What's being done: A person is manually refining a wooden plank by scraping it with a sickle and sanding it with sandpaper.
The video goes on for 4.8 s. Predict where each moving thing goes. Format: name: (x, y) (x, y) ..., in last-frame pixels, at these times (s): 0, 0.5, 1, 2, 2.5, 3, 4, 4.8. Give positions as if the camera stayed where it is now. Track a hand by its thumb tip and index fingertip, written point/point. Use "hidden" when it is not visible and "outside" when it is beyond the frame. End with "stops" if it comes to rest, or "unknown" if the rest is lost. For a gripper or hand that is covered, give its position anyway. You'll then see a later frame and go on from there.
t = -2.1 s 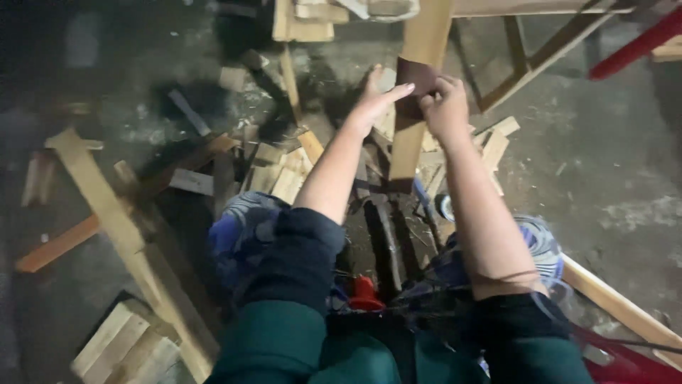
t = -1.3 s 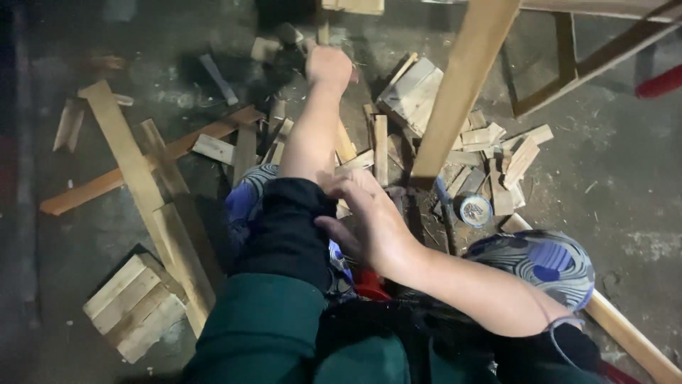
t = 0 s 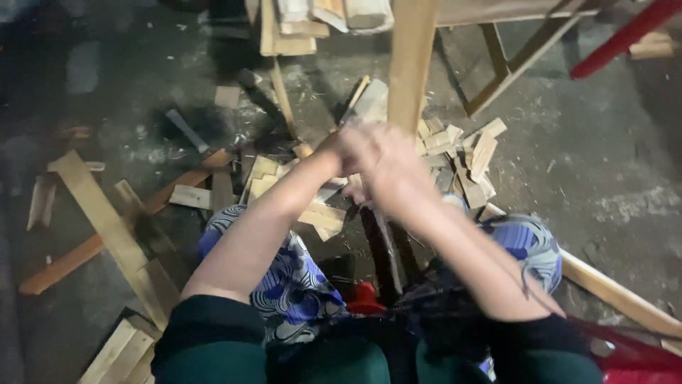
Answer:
long light wooden plank: (410, 59) (410, 59) (427, 99) (278, 121) (291, 123) (297, 122) (301, 120) (305, 122)
brown sandpaper with white backing: (357, 149) (428, 133) (476, 122) (316, 132) (321, 140) (363, 170) (368, 172) (373, 170)
left hand: (365, 158)/(365, 159) (391, 92)/(356, 70) (428, 110)/(432, 106) (273, 124)/(286, 110) (268, 125)/(282, 80) (270, 124)/(292, 75) (276, 120)/(307, 88) (281, 127)/(330, 92)
right hand: (346, 184)/(341, 150) (440, 138)/(443, 125) (494, 133)/(491, 93) (309, 172)/(300, 132) (328, 161)/(324, 132) (369, 175)/(363, 159) (370, 159)/(367, 147) (368, 158)/(371, 158)

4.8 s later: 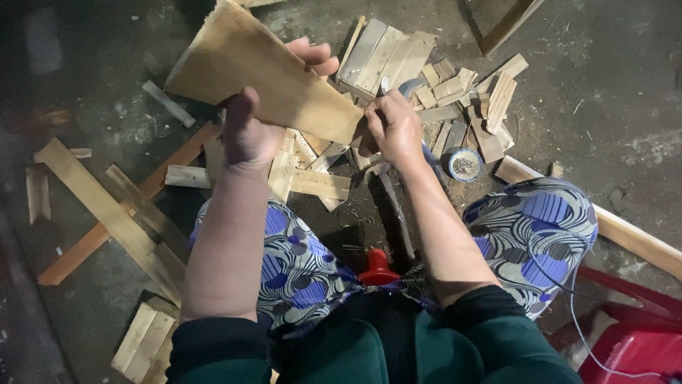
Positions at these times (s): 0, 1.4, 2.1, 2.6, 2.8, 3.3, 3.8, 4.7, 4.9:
long light wooden plank: (272, 83) (290, 85) (266, 83) (257, 85) (247, 86) (251, 84) (253, 74) (223, 92) (225, 100)
brown sandpaper with white backing: (372, 126) (377, 117) (372, 124) (312, 117) (347, 123) (319, 121) (326, 103) (395, 98) (390, 99)
left hand: (242, 93)/(303, 38) (293, 115)/(325, 52) (252, 73)/(257, 19) (232, 66)/(224, 29) (217, 64)/(211, 32) (226, 64)/(213, 31) (281, 78)/(270, 36) (238, 94)/(267, 56) (212, 100)/(240, 55)
right hand: (367, 112)/(370, 112) (378, 119)/(382, 114) (383, 125)/(389, 98) (325, 146)/(314, 120) (358, 155)/(348, 127) (329, 154)/(324, 120) (344, 141)/(332, 98) (397, 128)/(384, 94) (387, 100)/(375, 98)

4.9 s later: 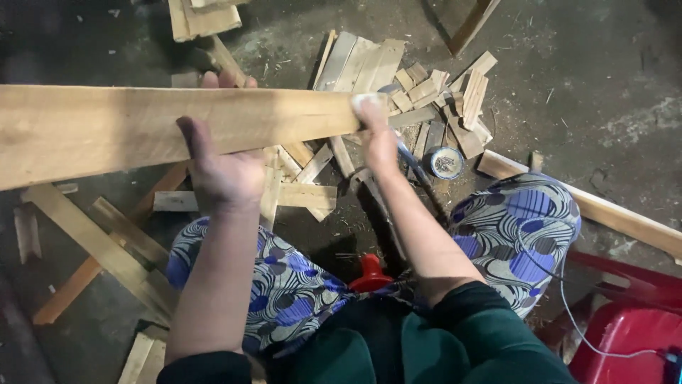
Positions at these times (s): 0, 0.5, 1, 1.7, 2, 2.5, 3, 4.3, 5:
brown sandpaper with white backing: (365, 106) (384, 105) (395, 103) (392, 98) (393, 93) (381, 115) (389, 119) (349, 142) (352, 153)
left hand: (183, 122)/(209, 77) (131, 133)/(147, 87) (93, 129)/(136, 87) (76, 136)/(132, 94) (61, 147)/(120, 100) (84, 138)/(144, 94) (95, 133)/(148, 89) (72, 150)/(102, 89) (77, 150)/(137, 100)
right hand: (362, 106)/(352, 106) (385, 120)/(382, 100) (405, 119)/(407, 83) (386, 110)/(394, 96) (389, 111)/(390, 104) (383, 126)/(382, 122) (386, 129)/(391, 124) (365, 126)/(360, 126) (372, 137)/(370, 130)

